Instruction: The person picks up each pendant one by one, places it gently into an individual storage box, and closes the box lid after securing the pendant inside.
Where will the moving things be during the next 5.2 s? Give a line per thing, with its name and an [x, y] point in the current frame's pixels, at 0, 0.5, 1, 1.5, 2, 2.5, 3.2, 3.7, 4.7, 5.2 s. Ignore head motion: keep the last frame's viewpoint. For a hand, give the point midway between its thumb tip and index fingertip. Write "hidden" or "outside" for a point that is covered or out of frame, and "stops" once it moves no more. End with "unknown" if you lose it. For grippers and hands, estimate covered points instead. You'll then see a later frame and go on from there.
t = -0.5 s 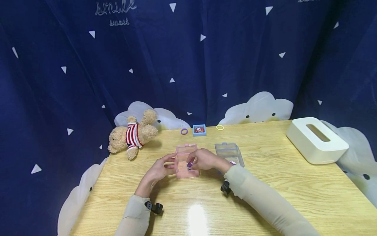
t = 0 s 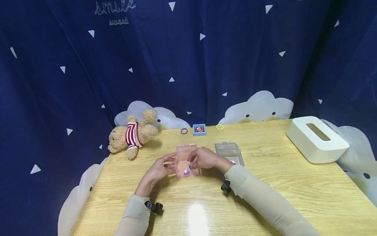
right hand: [192, 164] [195, 154] [197, 150] [196, 148] [198, 143] [198, 145] [197, 148] [197, 155] [197, 158] [201, 153]

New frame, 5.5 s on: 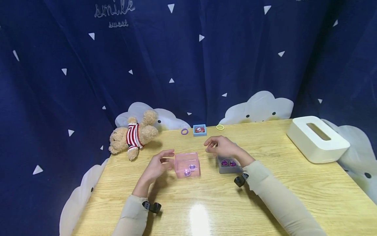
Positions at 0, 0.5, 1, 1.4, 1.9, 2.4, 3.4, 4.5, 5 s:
left hand: [176, 157] [187, 154] [206, 155] [215, 158] [220, 161] stops
right hand: [207, 148] [220, 141] [231, 139] [237, 139] [238, 142] [239, 144] [239, 142] [241, 142] [241, 150]

